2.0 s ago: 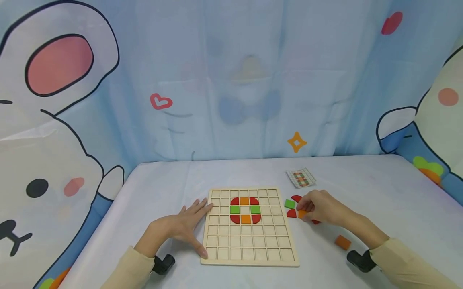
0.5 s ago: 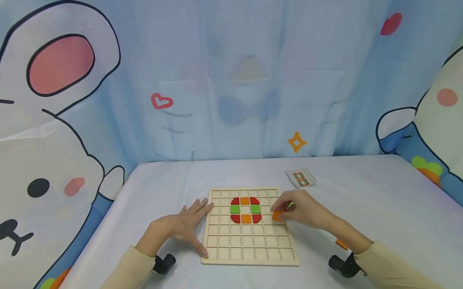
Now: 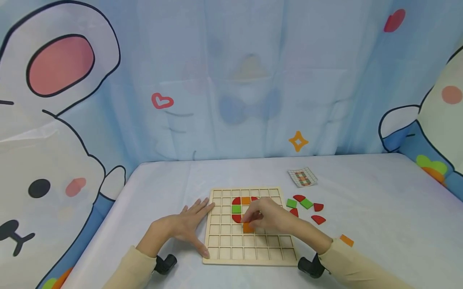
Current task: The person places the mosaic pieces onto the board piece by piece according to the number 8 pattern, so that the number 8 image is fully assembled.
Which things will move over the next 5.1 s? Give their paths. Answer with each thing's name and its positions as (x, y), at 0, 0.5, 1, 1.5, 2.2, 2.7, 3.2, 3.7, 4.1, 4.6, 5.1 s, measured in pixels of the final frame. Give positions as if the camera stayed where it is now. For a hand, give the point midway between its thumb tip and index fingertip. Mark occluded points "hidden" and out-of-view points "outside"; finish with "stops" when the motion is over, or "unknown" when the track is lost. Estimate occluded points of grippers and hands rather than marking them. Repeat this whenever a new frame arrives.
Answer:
red quarter-circle tile: (318, 219) (318, 219) (318, 219) (318, 219) (318, 219) (318, 219) (318, 220) (319, 220) (319, 220) (307, 218) (269, 228)
right hand: (258, 222) (257, 223) (257, 224) (258, 225) (307, 227) (326, 219) (325, 220) (326, 220) (328, 220) (312, 218) (274, 224)

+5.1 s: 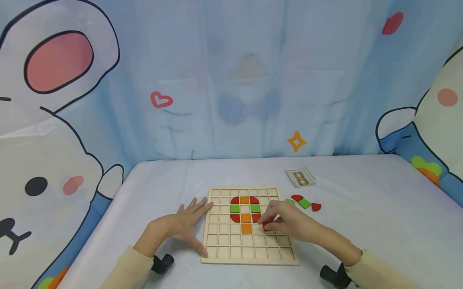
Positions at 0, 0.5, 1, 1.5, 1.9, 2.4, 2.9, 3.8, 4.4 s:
red quarter-circle tile: (267, 227) (257, 228) stops
right hand: (273, 223) (264, 225) (265, 224) (265, 224) (265, 225) (267, 224) (296, 224) (329, 212) (321, 205)

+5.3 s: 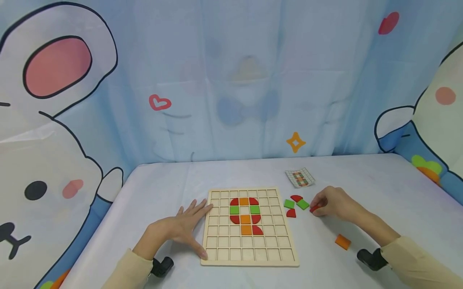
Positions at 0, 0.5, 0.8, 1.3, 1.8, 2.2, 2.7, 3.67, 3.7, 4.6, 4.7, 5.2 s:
red quarter-circle tile: (315, 208) (310, 208) (294, 211) (256, 221) (237, 228) stops
right hand: (322, 209) (317, 209) (303, 212) (266, 219) (248, 223) (245, 226) (245, 227) (245, 227) (245, 227) (258, 228) (267, 225) (303, 199)

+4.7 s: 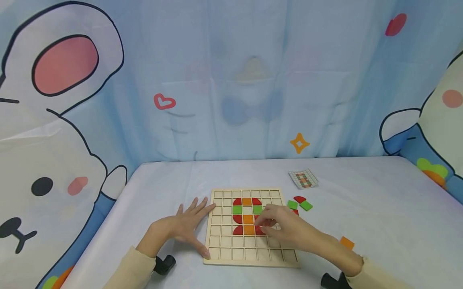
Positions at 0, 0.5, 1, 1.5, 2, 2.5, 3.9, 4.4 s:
green square tile: (306, 206) (306, 206) (306, 206) (305, 204) (308, 207) (305, 207) (262, 242) (262, 242)
right hand: (270, 226) (307, 200) (317, 199) (313, 202) (316, 206) (311, 206) (269, 239) (268, 239)

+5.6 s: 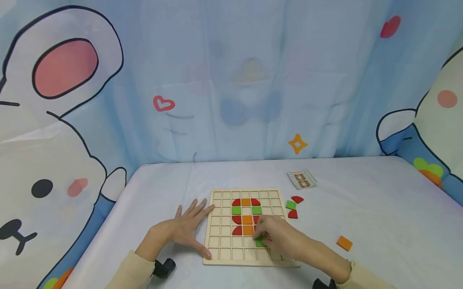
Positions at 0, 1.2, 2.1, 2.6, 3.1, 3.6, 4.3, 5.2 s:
green square tile: (291, 205) (291, 206) (291, 206) (289, 205) (264, 215) (237, 235) (237, 242) (237, 243)
right hand: (268, 240) (298, 204) (301, 205) (296, 204) (272, 214) (248, 231) (245, 238) (246, 240)

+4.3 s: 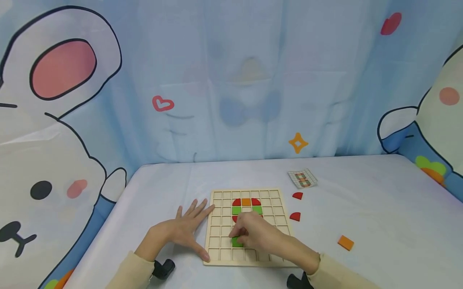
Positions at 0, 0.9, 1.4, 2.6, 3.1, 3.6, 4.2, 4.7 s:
red quarter-circle tile: (295, 217) (295, 217) (295, 217) (295, 216) (297, 215) (301, 216) (292, 228) (271, 241)
right hand: (245, 238) (246, 240) (250, 238) (304, 216) (307, 216) (308, 220) (297, 231) (276, 244)

